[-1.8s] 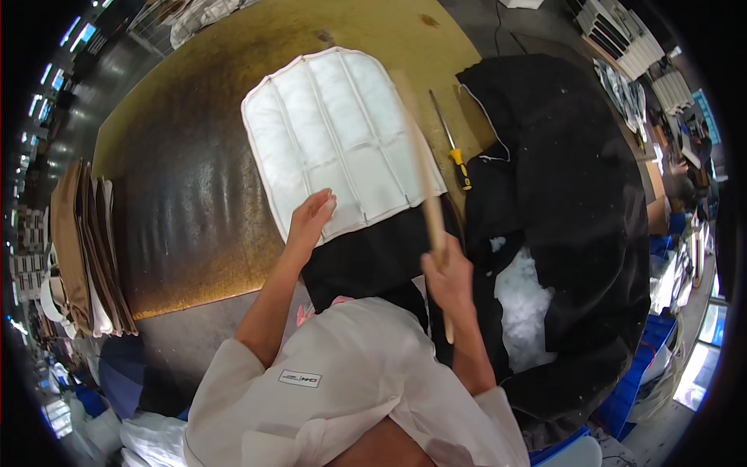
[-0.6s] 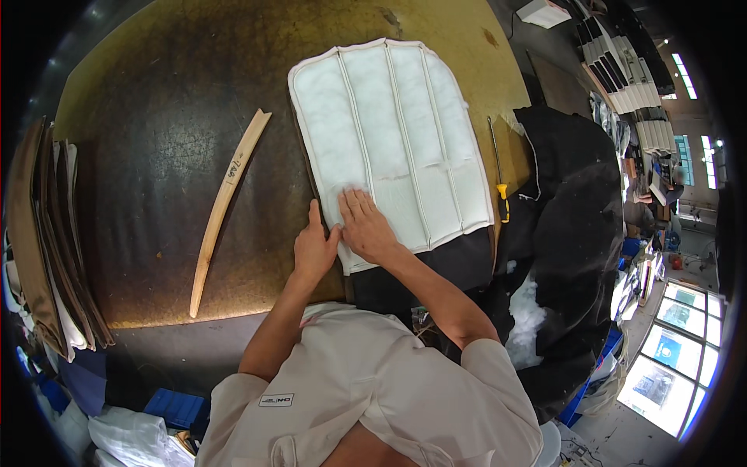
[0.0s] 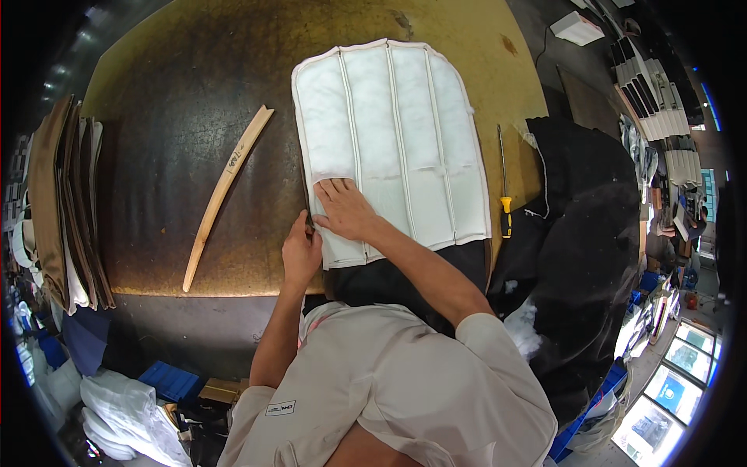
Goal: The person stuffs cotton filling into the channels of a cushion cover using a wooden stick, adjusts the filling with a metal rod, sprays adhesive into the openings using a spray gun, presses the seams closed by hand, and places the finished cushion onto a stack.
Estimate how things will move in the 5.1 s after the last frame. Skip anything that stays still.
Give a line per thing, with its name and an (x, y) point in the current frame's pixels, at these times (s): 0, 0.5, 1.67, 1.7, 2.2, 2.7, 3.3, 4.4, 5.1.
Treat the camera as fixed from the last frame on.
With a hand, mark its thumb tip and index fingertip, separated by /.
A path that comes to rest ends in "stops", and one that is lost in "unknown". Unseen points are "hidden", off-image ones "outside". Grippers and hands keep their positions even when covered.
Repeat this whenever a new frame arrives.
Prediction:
white channelled cushion cover: (394, 152) (396, 153) (380, 167) (380, 167) (370, 161) (366, 158) (356, 162) (373, 150) (367, 154)
yellow-handled metal rod: (504, 182) (504, 182) (504, 182) (504, 182) (504, 182) (504, 182) (504, 182) (503, 187) (420, 132)
left hand: (320, 235)/(302, 209) (326, 239)/(303, 214) (307, 255)/(294, 234) (306, 255)/(293, 233) (299, 254)/(285, 234) (299, 257)/(284, 239) (300, 260)/(285, 241) (385, 161)/(361, 133) (366, 93)/(337, 71)
right hand: (315, 223)/(320, 189) (307, 217)/(328, 183) (388, 213)/(404, 184) (385, 211)/(399, 181) (375, 220)/(385, 188) (410, 202)/(424, 168) (428, 193)/(439, 164) (495, 212)/(507, 198) (411, 161)/(420, 146)

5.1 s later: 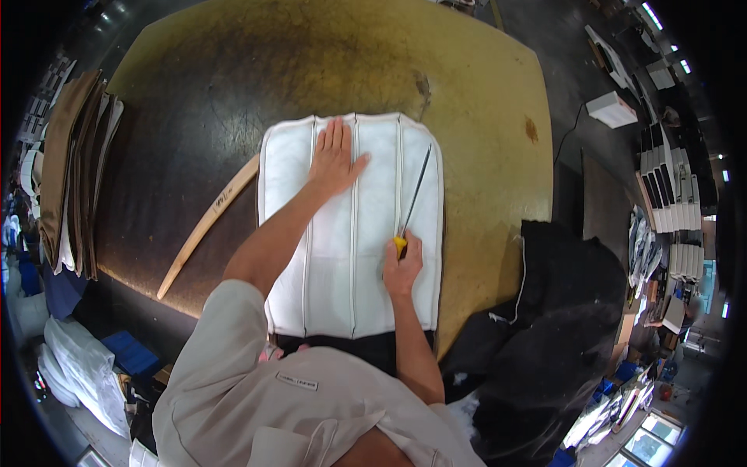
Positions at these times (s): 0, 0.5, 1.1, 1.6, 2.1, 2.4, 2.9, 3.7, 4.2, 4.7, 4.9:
yellow-handled metal rod: (410, 216) (381, 238) (358, 246) (356, 229) (349, 214) (361, 244) (340, 247) (326, 249) (324, 262) (297, 277) (286, 279)
left hand: (369, 162)/(348, 130) (360, 264)/(354, 227) (357, 264)/(356, 226) (358, 264)/(355, 229) (358, 262)/(357, 228) (352, 257)/(353, 226) (331, 164)/(329, 135) (309, 267)/(314, 238) (300, 233)/(296, 199) unknown
right hand: (392, 242)/(406, 230) (381, 281)/(394, 255) (365, 294)/(368, 266) (366, 269)/(366, 243) (358, 258)/(361, 230) (370, 286)/(371, 260) (332, 294)/(345, 271) (327, 302)/(335, 272) (316, 313)/(328, 286) (290, 322)/(304, 297) (277, 321)/(291, 298)

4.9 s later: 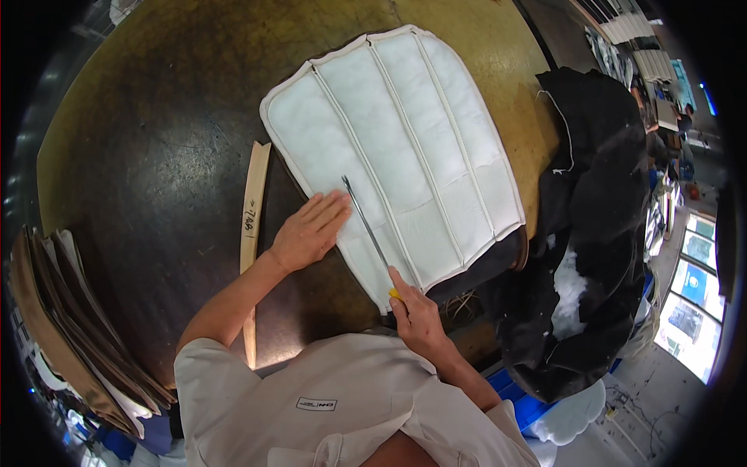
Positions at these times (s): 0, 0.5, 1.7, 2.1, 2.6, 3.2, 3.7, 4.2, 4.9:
white channelled cushion cover: (397, 166) (396, 161) (419, 172) (417, 171) (417, 172) (418, 186) (425, 186) (418, 190) (422, 196)
yellow-handled metal rod: (379, 252) (372, 250) (374, 197) (375, 189) (382, 212) (371, 215) (375, 251) (377, 283) (464, 258)
left hand: (333, 233)/(348, 209) (333, 236)/(348, 212) (320, 149)/(321, 111) (318, 150)/(319, 111) (319, 92)/(296, 73) (315, 116)/(290, 121) (366, 158)/(356, 114) (363, 156)/(353, 113) (393, 234)/(376, 190)
right hand: (395, 299)/(394, 267) (381, 289)/(383, 260) (369, 237)/(377, 208) (367, 229)/(376, 199) (389, 247)/(389, 216) (373, 252)/(377, 223) (372, 290)/(381, 261) (382, 323)/(392, 295) (462, 298)/(473, 274)

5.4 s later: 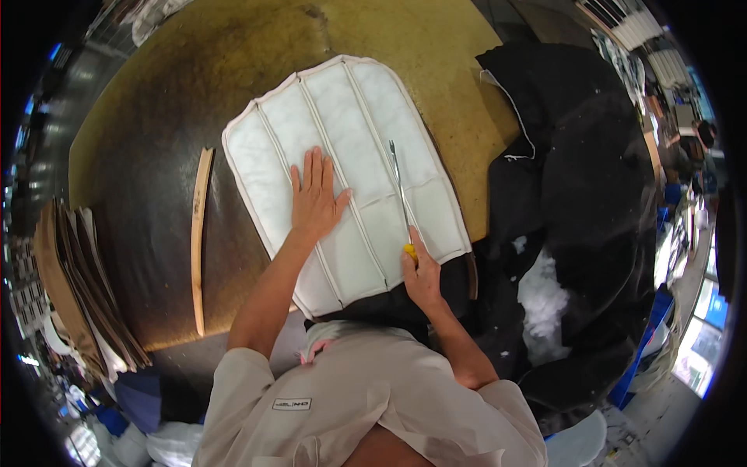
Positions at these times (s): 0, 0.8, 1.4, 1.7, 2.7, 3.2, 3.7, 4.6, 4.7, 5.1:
white channelled cushion cover: (343, 182) (341, 170) (339, 163) (339, 165) (340, 168) (342, 167) (341, 164) (337, 158) stops
yellow-handled metal rod: (405, 212) (397, 167) (397, 172) (387, 193) (371, 199) (352, 172) (363, 173) (360, 162) (362, 150) (369, 171)
right hand: (405, 259)/(412, 234) (415, 214)/(413, 182) (412, 215)/(413, 186) (402, 238)/(401, 205) (375, 238)/(379, 206) (345, 210)/(355, 188) (370, 211)/(372, 178) (368, 195)/(370, 166) (368, 186)/(369, 162) (380, 203)/(379, 176)

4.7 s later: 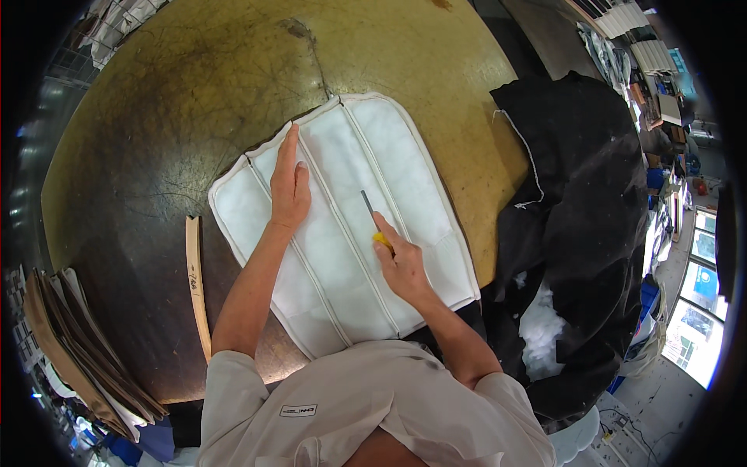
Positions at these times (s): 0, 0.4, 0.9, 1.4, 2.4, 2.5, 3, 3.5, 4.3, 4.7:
white channelled cushion cover: (345, 224) (343, 224) (343, 222) (344, 224) (342, 227) (343, 225) (345, 224) (347, 226) (355, 232) (357, 236)
yellow-handled metal rod: (369, 208) (381, 235) (383, 218) (365, 219) (396, 230) (396, 230) (375, 243) (378, 248) (435, 277) (453, 272)
left hand: (298, 168)/(293, 127) (282, 158)/(272, 130) (296, 157)/(289, 130) (328, 163)/(321, 131) (302, 161)/(308, 131) (308, 163)/(311, 132) (345, 174)/(324, 130) (343, 172)/(323, 132) (401, 246)/(386, 206) (411, 300)/(411, 267)
right hand: (379, 250)/(378, 221) (394, 269)/(392, 242) (403, 253)/(393, 225) (363, 258)/(369, 230) (415, 264)/(404, 236) (412, 263)/(401, 236) (377, 288)/(383, 260) (385, 289)/(390, 259) (435, 324)/(443, 299) (452, 312)/(461, 289)

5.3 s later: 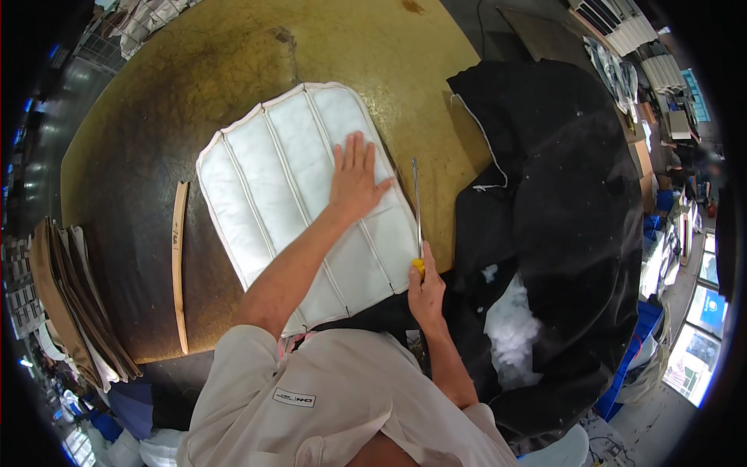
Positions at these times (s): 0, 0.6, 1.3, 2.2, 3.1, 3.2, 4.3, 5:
white channelled cushion cover: (310, 205) (305, 195) (301, 188) (297, 189) (299, 182) (295, 183) (301, 183) (298, 188)
yellow-handled metal rod: (419, 229) (413, 220) (367, 168) (363, 166) (357, 158) (362, 173) (349, 174) (355, 158)
left hand: (389, 178)/(367, 143) (348, 150)/(323, 123) (361, 197)/(361, 168) (361, 197)/(360, 168) (319, 128)/(301, 100) (322, 126)/(291, 99) (316, 125)/(293, 98) (315, 124)/(299, 97)
right hand: (413, 270)/(425, 245) (408, 258)/(418, 232) (387, 211)/(380, 180) (375, 197)/(369, 166) (371, 193)/(367, 164) (376, 207)/(371, 178) (354, 206)/(354, 175) (369, 190)/(360, 159)

